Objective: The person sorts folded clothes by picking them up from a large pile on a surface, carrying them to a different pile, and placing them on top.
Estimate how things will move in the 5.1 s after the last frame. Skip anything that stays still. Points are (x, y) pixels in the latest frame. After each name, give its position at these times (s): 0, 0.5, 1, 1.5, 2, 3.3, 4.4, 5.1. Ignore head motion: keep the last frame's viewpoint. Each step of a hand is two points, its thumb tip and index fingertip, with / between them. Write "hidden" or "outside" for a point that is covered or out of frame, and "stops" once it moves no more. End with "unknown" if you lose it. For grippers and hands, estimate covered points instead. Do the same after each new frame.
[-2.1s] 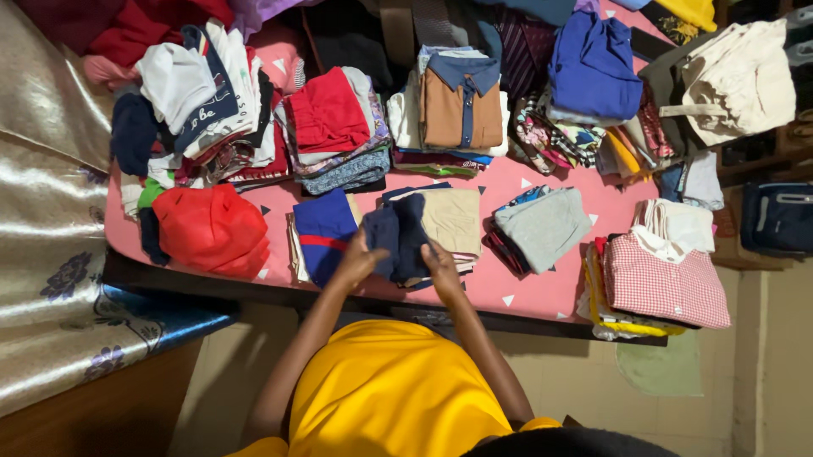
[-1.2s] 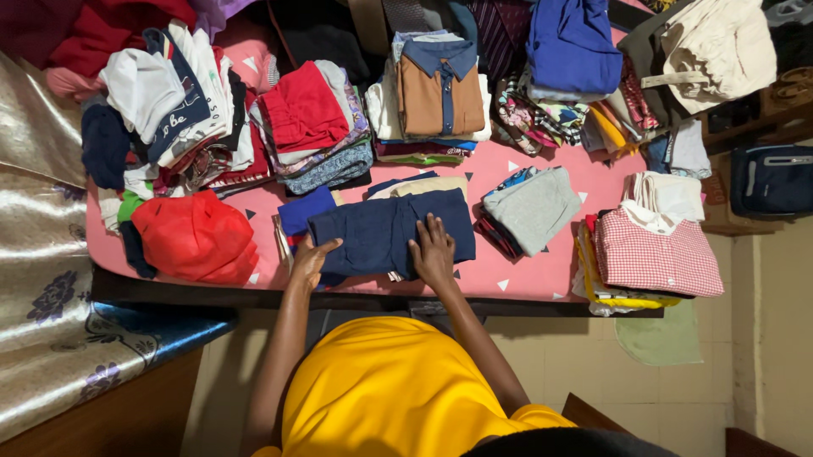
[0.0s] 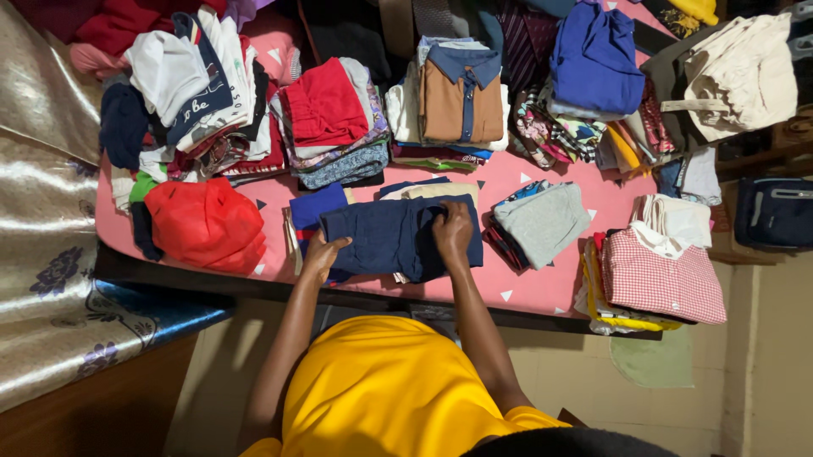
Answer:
left hand: (349, 240)/(344, 226) (349, 240)/(346, 226) (347, 240)/(343, 226) (348, 240)/(343, 225) (347, 238)/(343, 226) (347, 239)/(344, 226) (348, 239)/(346, 227) (365, 235)/(361, 218)
right hand: (443, 214)/(443, 203) (417, 224)/(426, 207) (421, 218)/(440, 212) (427, 214)/(432, 209) (428, 224)/(423, 209) (405, 238)/(415, 211) (422, 274)/(429, 239) (412, 277)/(420, 242)

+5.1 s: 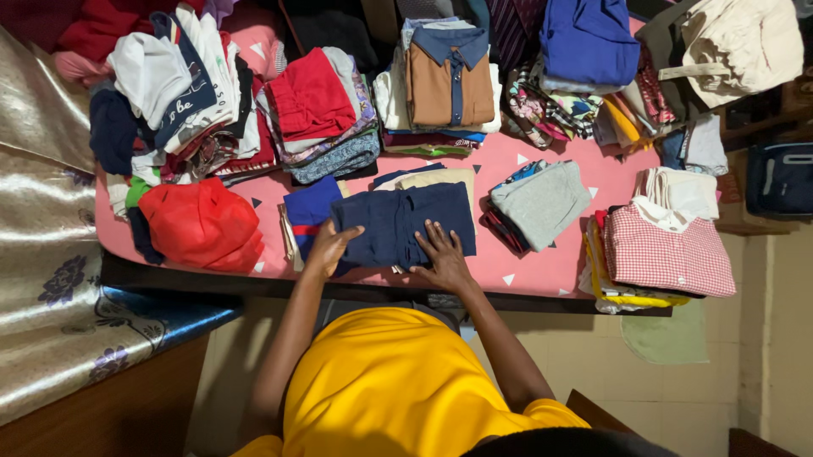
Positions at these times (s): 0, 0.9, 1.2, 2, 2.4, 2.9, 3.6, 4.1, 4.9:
navy blue shorts: (401, 226) (434, 221) (434, 221) (431, 221) (431, 225) (443, 227) (402, 229) (329, 237) (318, 242)
left hand: (360, 229)/(355, 213) (430, 237)/(428, 216) (425, 243)/(430, 215) (424, 257)/(430, 233) (408, 234)/(395, 207) (436, 241)/(429, 221) (382, 247)/(382, 229) (320, 256)/(309, 241) (327, 246)/(319, 244)
right hand: (412, 268)/(418, 233) (450, 231)/(462, 217) (460, 228)/(474, 212) (454, 224)/(476, 207) (453, 223)/(465, 214) (461, 224)/(474, 209) (438, 221)/(441, 205) (362, 227)/(359, 217) (352, 238)/(357, 211)

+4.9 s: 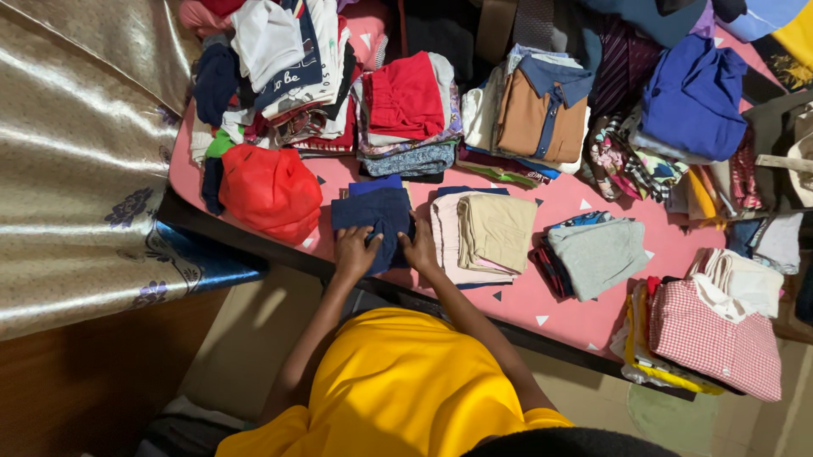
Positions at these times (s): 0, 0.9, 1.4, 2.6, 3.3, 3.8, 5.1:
left hand: (377, 235)/(370, 230) (369, 239)/(362, 235) (369, 237)/(366, 240) (379, 243)/(367, 203) (378, 254)/(361, 199) (381, 252)/(357, 198) (403, 229)/(389, 200)
right hand: (399, 235)/(412, 210) (396, 234)/(411, 208) (389, 243)/(374, 224) (375, 243)/(375, 211) (383, 237)/(374, 204) (390, 246)/(386, 215) (476, 258)/(488, 227)

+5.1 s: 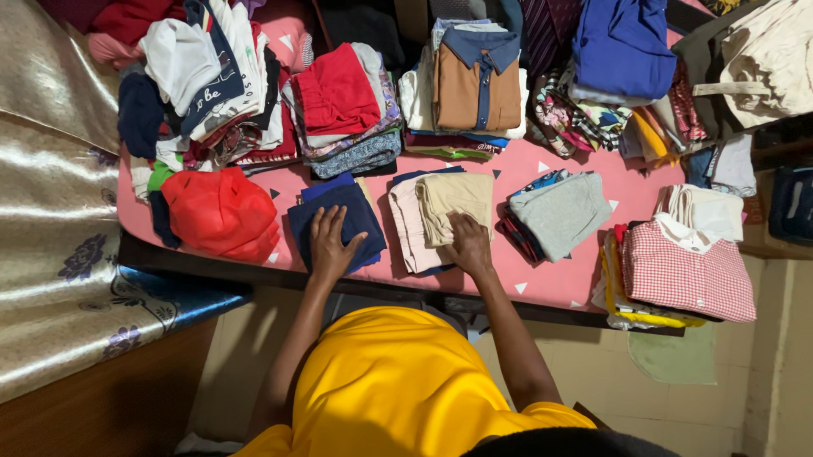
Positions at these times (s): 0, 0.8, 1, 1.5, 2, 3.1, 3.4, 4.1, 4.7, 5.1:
folded beige shorts: (455, 207) (449, 181) (432, 190) (403, 210) (395, 222) (401, 225) (395, 225) (387, 220) (401, 208) (410, 213)
left hand: (363, 234)/(343, 209) (416, 244)/(406, 208) (423, 245)/(412, 207) (370, 221)/(379, 210) (362, 216)/(379, 210) (383, 240)/(382, 221) (387, 241)/(388, 224) (378, 230)/(380, 217) (425, 246)/(418, 220) (415, 246)/(414, 221)
right hand: (447, 245)/(451, 212) (460, 211)/(472, 194) (438, 219)/(448, 197) (387, 259)/(388, 225) (393, 274)/(391, 230) (441, 220)/(431, 217) (400, 243)/(396, 225) (382, 260)/(376, 245) (407, 227)/(419, 206) (437, 210)/(434, 200)

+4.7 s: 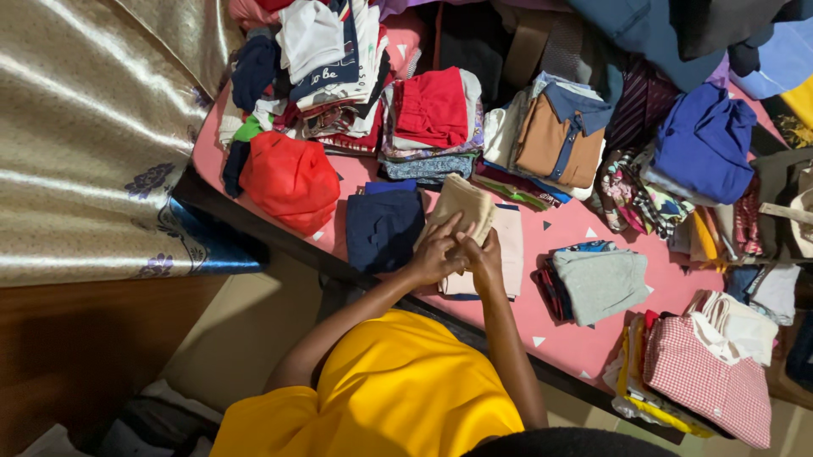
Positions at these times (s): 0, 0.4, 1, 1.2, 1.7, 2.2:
folded beige shorts: (457, 220) (464, 227) (474, 229) (491, 230) (479, 235) (456, 216)
left hand: (467, 261)/(467, 236) (459, 257)/(465, 236) (415, 229)/(396, 209) (376, 226)/(346, 209) (373, 230)/(363, 225) (388, 201)/(401, 219)
right hand: (460, 237)/(473, 224) (488, 232)/(485, 224) (506, 234)/(500, 226) (524, 236)/(519, 225) (506, 244)/(503, 231) (483, 233)/(479, 216)

